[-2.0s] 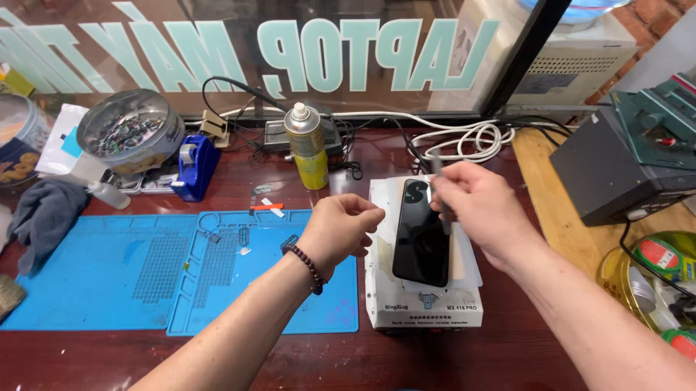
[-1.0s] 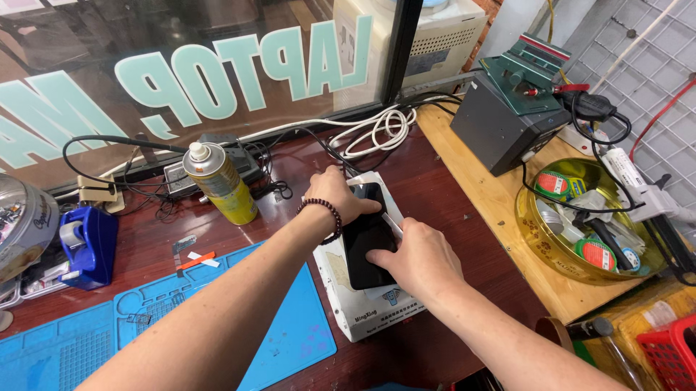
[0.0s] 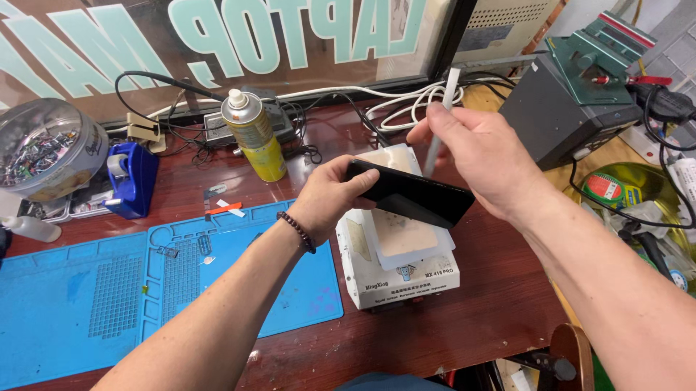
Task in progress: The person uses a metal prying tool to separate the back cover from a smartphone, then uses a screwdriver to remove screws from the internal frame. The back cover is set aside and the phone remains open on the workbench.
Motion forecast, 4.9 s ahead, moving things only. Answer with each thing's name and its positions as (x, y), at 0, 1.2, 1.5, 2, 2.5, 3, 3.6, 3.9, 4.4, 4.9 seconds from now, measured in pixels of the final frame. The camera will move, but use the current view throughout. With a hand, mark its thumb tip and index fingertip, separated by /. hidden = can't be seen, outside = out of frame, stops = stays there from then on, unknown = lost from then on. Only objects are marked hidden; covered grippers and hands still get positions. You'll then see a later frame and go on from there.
black smartphone: (411, 193) (405, 194) (400, 198) (391, 195) (399, 186) (409, 167) (379, 162) (376, 165) (384, 166) (399, 168)
flat metal prying tool: (442, 122) (411, 132) (401, 148) (394, 144) (407, 127) (479, 61) (465, 73) (449, 111) (452, 121) (524, 68)
left hand: (375, 174)/(377, 173) (386, 170)/(385, 171) (389, 171)/(383, 171) (389, 172)/(382, 172) (392, 160)/(385, 166) (399, 138)/(398, 126) (377, 121)/(377, 112) (392, 116)/(368, 125) (411, 122)/(380, 127) (445, 144)/(397, 114)
right hand: (434, 109)/(413, 139) (393, 138)/(384, 136) (383, 156)/(380, 149) (378, 152)/(371, 146) (390, 135)/(385, 129) (461, 56)/(447, 64) (445, 66)/(431, 75) (415, 105)/(416, 107) (418, 114)/(422, 109) (476, 80)/(477, 77)

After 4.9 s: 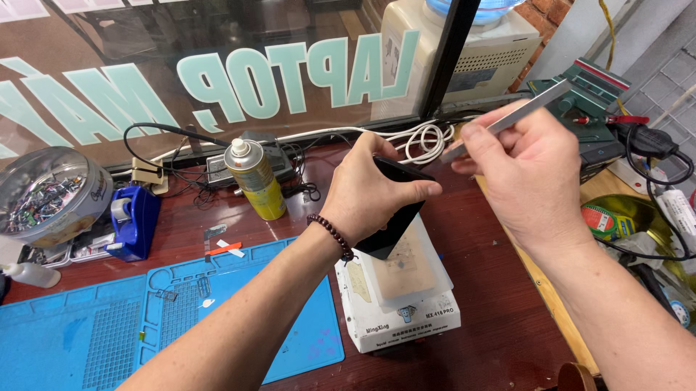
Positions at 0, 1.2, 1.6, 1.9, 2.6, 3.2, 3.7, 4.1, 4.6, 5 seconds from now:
black smartphone: (396, 211) (402, 211) (386, 192) (377, 199) (387, 229) (391, 233) (391, 231) (390, 231) (374, 227) (358, 234)
flat metal prying tool: (507, 121) (447, 158) (534, 125) (415, 200) hidden hidden hidden hidden (441, 214) (442, 224)
left hand: (438, 189)/(392, 159) (429, 181)/(410, 182) (413, 142)/(403, 155) (336, 132)/(362, 158) (397, 214)/(392, 210) (401, 219)/(398, 215) (401, 219)/(395, 216) (397, 216)/(396, 212) (371, 216)/(382, 210) (343, 221)/(361, 217)
right hand: (464, 131)/(465, 128) (414, 160)/(417, 157) (505, 126)/(489, 116) (407, 207)/(387, 191) (404, 222)/(381, 225) (413, 228)/(387, 233) (413, 230)/(383, 225) (419, 226)/(393, 230) (429, 228)/(420, 234) (429, 237)/(417, 237)

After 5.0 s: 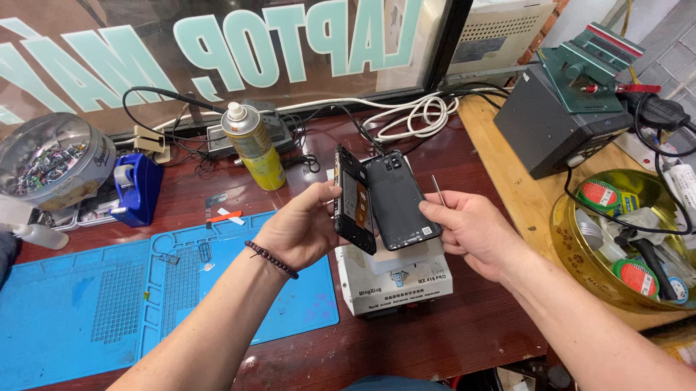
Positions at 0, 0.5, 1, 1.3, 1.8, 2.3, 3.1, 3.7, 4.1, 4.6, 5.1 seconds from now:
black smartphone: (353, 200) (255, 220) (118, 321) (111, 321) (182, 270) (330, 204) (387, 207) (386, 207) (389, 210) (389, 210) hidden
black phone back cover: (399, 200) (309, 200) (181, 271) (175, 292) (165, 294) stops
flat metal prying tool: (438, 192) (355, 182) (225, 249) (213, 269) (289, 233) (288, 231) stops
left hand: (338, 186)/(357, 184) (257, 216)/(270, 190) (128, 317)/(130, 297) (119, 317)/(129, 300) (190, 260)/(204, 249) (327, 203)/(333, 202) (376, 211)/(349, 186) (365, 227)/(349, 198) (365, 220)/(342, 196) (264, 221)/(271, 226) (83, 252)/(90, 257)
right hand: (424, 206)/(413, 207) (346, 198)/(341, 201) (225, 267)/(228, 262) (212, 279)/(223, 280) (293, 220)/(297, 208) (359, 174)/(348, 171) (415, 192)/(411, 198) (408, 207)/(409, 186) (411, 178)/(418, 156) (244, 193)/(225, 226) (35, 237)/(23, 267)

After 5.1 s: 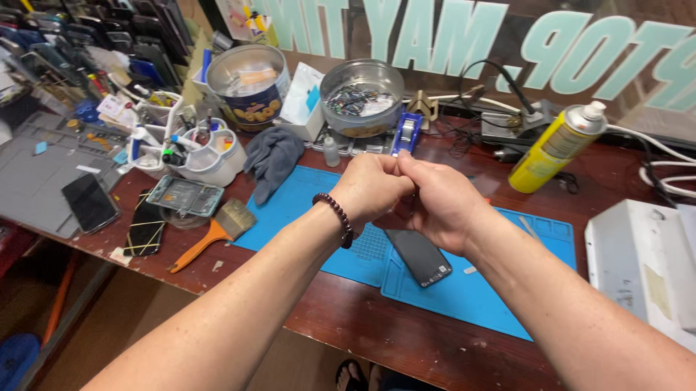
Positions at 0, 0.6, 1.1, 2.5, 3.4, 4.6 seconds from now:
gold precision screwdriver: hidden hidden hidden (73, 84) (80, 108) (177, 111)
brass screwdriver with pink cap: hidden hidden hidden (69, 86) (36, 78) hidden
left hand: (414, 181)/(414, 187) (296, 122)/(297, 125) (213, 95)/(216, 96) (86, 91)/(83, 86) (76, 84)/(88, 90) (119, 100)/(135, 95)
right hand: (404, 155)/(377, 174) (286, 108)/(281, 125) (201, 82)/(198, 96) (142, 84)/(150, 109) (80, 110)/(95, 108) (167, 116)/(169, 130)

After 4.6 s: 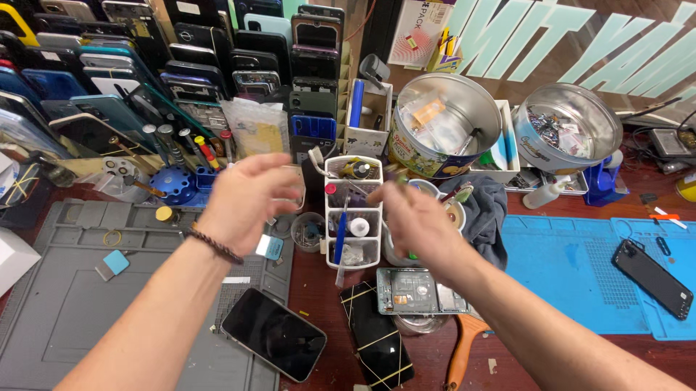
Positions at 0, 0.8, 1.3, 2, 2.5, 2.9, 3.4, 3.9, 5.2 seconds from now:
gold precision screwdriver: (396, 182) (506, 180) (552, 239) outside outside (694, 274) outside outside outside
brass screwdriver with pink cap: hidden (537, 184) (613, 246) outside outside outside outside outside outside
bronze precision screwdriver: hidden (403, 203) (479, 144) outside outside outside outside outside outside
left hand: (287, 176)/(287, 161) (377, 228)/(382, 214) (472, 141)/(449, 144) outside outside (639, 248)/(638, 259) (577, 202)/(570, 201) (642, 213)/(624, 201) outside
right hand: (388, 193)/(376, 208) (477, 169)/(454, 175) (552, 199)/(516, 194) outside outside outside/(689, 257) outside outside outside

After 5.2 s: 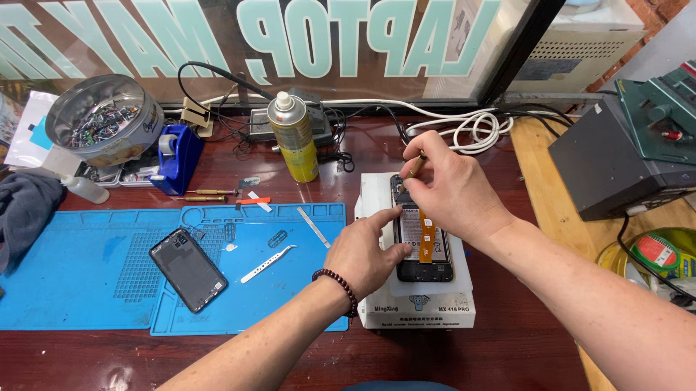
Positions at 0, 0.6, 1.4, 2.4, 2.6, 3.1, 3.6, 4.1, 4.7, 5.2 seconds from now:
gold precision screwdriver: (414, 169) (416, 168) (416, 168) (422, 167) (427, 166) (435, 177) (450, 181) (459, 172) (470, 178) (472, 188)
left hand: (408, 251)/(395, 208) (415, 248)/(384, 195) (374, 209)/(375, 209) (396, 210)/(384, 188) (402, 206)/(396, 193) (405, 206)/(399, 199) (376, 226)/(376, 223) (372, 232)/(374, 223) (407, 225)/(410, 193) (403, 225)/(419, 196)
right hand: (410, 178)/(412, 156) (399, 180)/(411, 172) (408, 174)/(391, 162) (410, 175)/(400, 159) (408, 166)/(404, 159) (426, 172)/(421, 160) (445, 171)/(439, 161) (459, 159)/(454, 146) (471, 170)/(463, 155) (479, 175)/(471, 164)

